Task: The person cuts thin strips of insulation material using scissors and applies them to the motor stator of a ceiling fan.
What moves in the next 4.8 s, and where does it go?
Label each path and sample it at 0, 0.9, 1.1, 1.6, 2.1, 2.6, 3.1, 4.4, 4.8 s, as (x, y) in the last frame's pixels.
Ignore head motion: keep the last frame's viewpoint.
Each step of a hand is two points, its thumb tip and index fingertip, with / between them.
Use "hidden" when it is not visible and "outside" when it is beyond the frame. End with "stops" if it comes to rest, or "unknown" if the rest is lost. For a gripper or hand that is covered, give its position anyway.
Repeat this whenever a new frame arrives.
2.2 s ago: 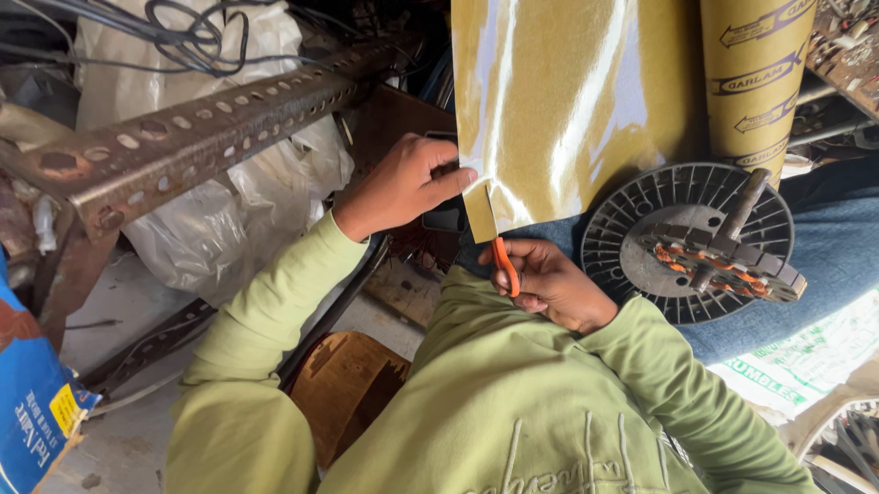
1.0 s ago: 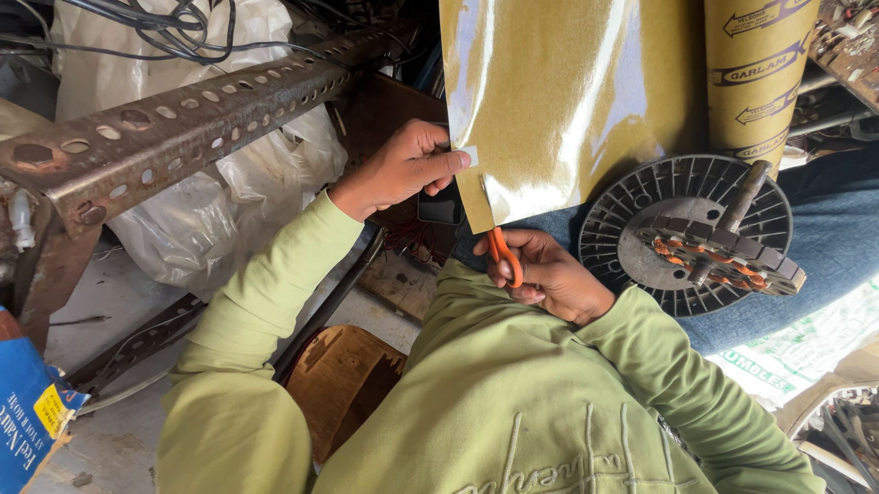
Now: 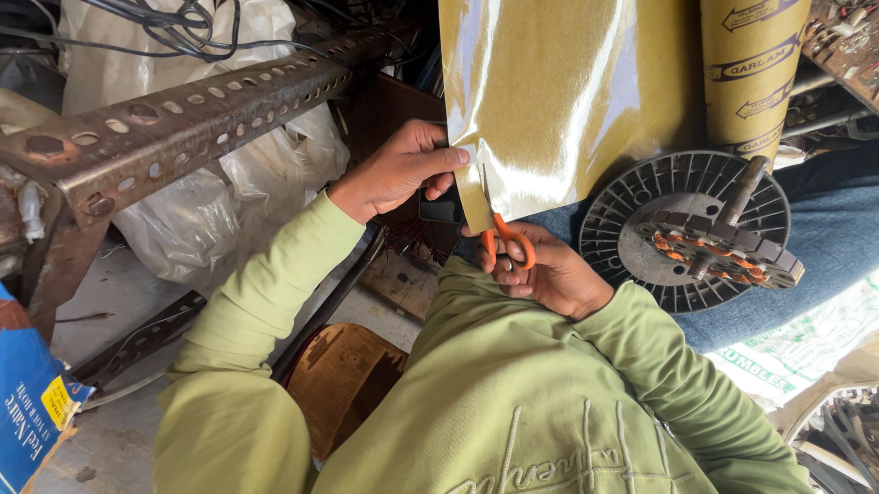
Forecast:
orange-handled scissors: (500, 229) (499, 225) (499, 225) (498, 216) (493, 217) (494, 219) (499, 216) (491, 210) (491, 203)
glossy yellow insulation sheet: (567, 99) (569, 98) (572, 98) (569, 93) (569, 89) (570, 73) stops
left hand: (465, 156)/(466, 172) (465, 163)/(466, 177) (466, 163)/(469, 175) (465, 162)/(470, 176) (466, 162)/(468, 178) (465, 138)/(430, 151) (462, 135)/(461, 150) (461, 136)/(455, 153) (454, 126)/(453, 144)
right hand: (513, 245)/(472, 234) (505, 249)/(482, 243) (506, 246)/(488, 243) (505, 235)/(502, 243) (497, 241)/(491, 237) (497, 242)/(495, 234) (500, 235)/(497, 243) (504, 231)/(488, 214) (508, 226)/(486, 188)

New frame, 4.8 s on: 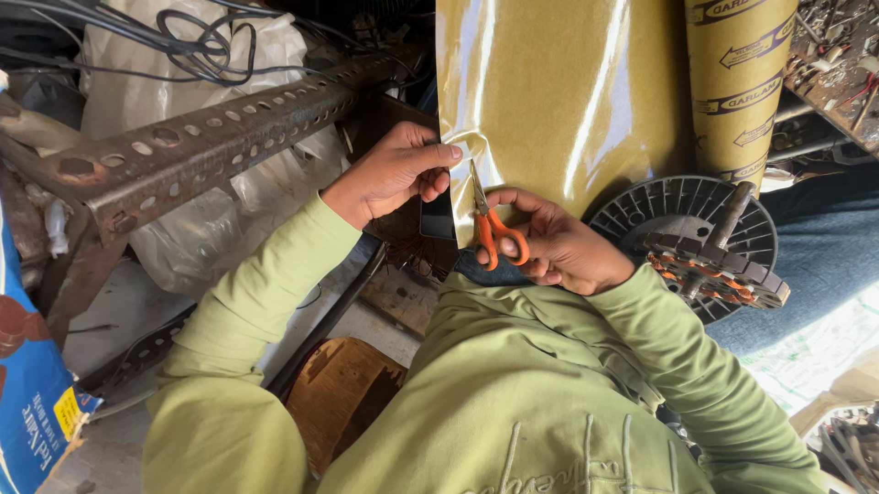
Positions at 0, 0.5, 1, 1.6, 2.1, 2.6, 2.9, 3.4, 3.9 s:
glossy yellow insulation sheet: (563, 107) (563, 108) (563, 110) (562, 113) (562, 110) (565, 89) (559, 92) stops
left hand: (454, 151)/(453, 167) (456, 153)/(455, 166) (455, 148)/(461, 161) (456, 162)/(456, 176) stops
right hand: (506, 246)/(485, 209) (527, 236)/(499, 221) (519, 228)/(490, 220) (497, 231)/(478, 218) (501, 239)/(480, 213) (497, 248)/(477, 223) (499, 244)/(479, 218) (492, 248)/(476, 219) (487, 245)/(472, 213)

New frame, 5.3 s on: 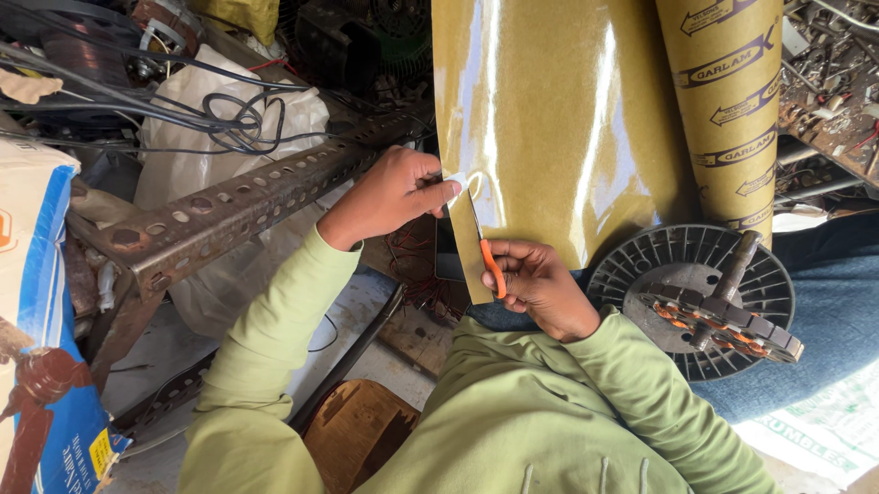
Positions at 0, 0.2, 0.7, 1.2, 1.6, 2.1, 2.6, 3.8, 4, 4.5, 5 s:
orange-handled scissors: (488, 252) (488, 253) (488, 253) (488, 251) (488, 252) (488, 252) (490, 244) (484, 237) stops
left hand: (456, 187)/(428, 200) (458, 188)/(442, 198) (460, 189)/(454, 196) (458, 190)/(454, 197) (459, 188)/(454, 195) (457, 188)/(454, 198) (457, 187)/(456, 199) (447, 162)/(407, 172) (446, 165)/(419, 176) (447, 165)/(425, 176) (449, 161)/(444, 171)
right hand: (494, 284)/(482, 250) (495, 284)/(482, 249) (494, 283)/(481, 250) (495, 284)/(481, 250) (495, 286)/(481, 250) (495, 285)/(482, 250) (496, 271)/(481, 243) (494, 273)/(476, 235) (492, 272)/(476, 237) stops

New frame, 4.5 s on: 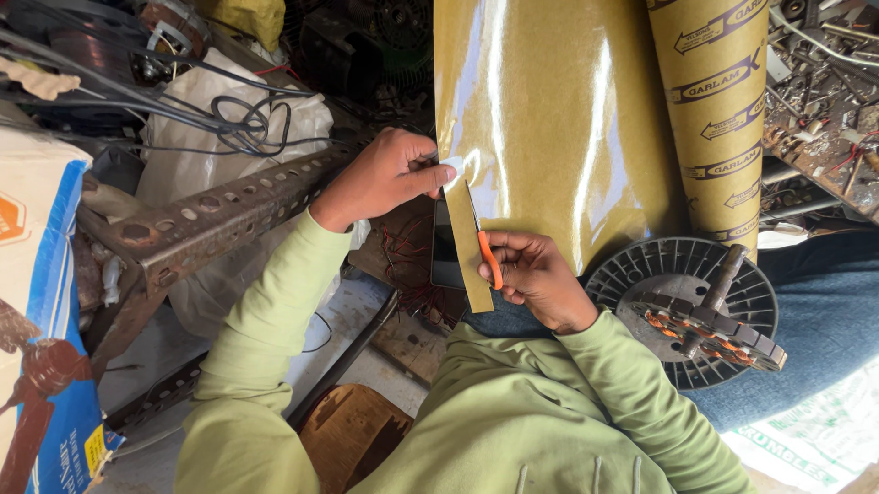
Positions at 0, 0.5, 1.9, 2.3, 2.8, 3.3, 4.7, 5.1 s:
orange-handled scissors: (485, 244) (486, 239) (479, 215) (480, 218) (480, 216) (482, 211) (474, 199) (475, 202)
glossy yellow insulation sheet: (552, 140) (552, 135) (545, 126) (544, 124) (542, 122) (542, 117) stops
left hand: (453, 173)/(430, 183) (454, 169)/(448, 178) (450, 170)/(453, 179) (447, 151)/(425, 165) (447, 151)/(448, 158) (443, 149)/(447, 155) (437, 130)/(425, 130) (440, 127)/(423, 135)
right hand: (494, 277)/(479, 242) (492, 272)/(479, 238) (482, 247)/(467, 214) (483, 250)/(469, 216) (483, 249)/(470, 215) (490, 242)/(473, 212) (477, 229)/(464, 196) (477, 233)/(464, 201)

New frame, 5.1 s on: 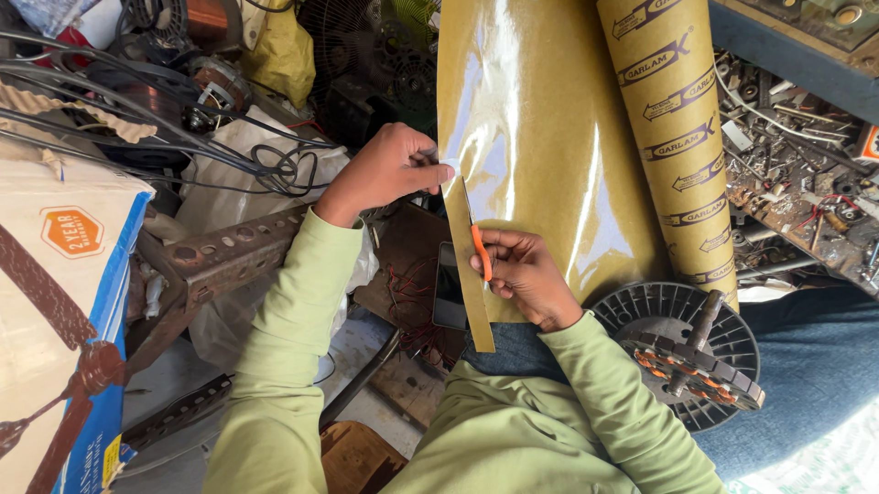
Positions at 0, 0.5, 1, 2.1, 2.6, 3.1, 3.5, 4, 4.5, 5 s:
orange-handled scissors: (478, 239) (478, 237) (481, 232) (478, 215) (474, 214) (475, 215) (476, 213) (474, 211) (474, 204) (471, 196)
glossy yellow insulation sheet: (538, 165) (537, 164) (536, 167) (535, 161) (529, 153) stops
left hand: (450, 172)/(435, 178) (449, 170)/(448, 176) (446, 172)/(450, 177) (448, 174)/(452, 179) (445, 149)/(431, 160) (446, 150)/(439, 156) (445, 148)/(443, 154) stops
right hand: (479, 268)/(468, 238) (480, 265)/(469, 235) (482, 256)/(471, 230) (477, 238)/(466, 211) (475, 242)/(465, 212) (473, 240)/(464, 212) (476, 238)/(465, 208) (477, 238)/(465, 209) (472, 225)/(462, 200) (469, 216)/(458, 194)

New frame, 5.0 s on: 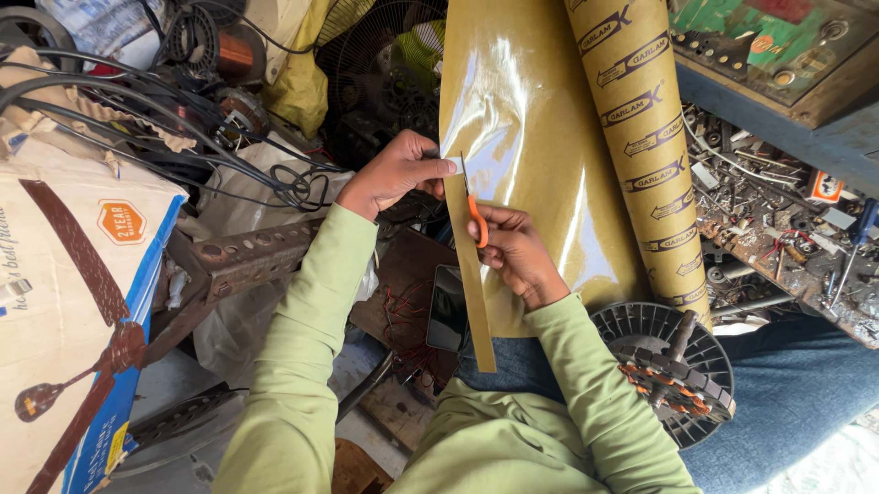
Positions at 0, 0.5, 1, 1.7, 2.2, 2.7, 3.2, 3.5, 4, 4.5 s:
glossy yellow insulation sheet: (527, 174) (525, 168) (523, 161) (520, 164) (512, 159) (510, 161) (508, 163) (513, 166) (517, 171) (521, 164)
left hand: (452, 167)/(455, 174) (451, 157)/(452, 162) (450, 146)/(443, 150) (443, 152)/(449, 151) (437, 154)/(443, 158) (439, 162)/(444, 166) (442, 166)/(444, 171) (442, 150)/(436, 151) (444, 148)/(444, 147) (444, 145)/(447, 144)
right hand: (472, 230)/(463, 209) (472, 232)/(464, 207) (470, 234)/(462, 206) (464, 240)/(458, 212) (457, 240)/(450, 214) (461, 226)/(454, 204) stops

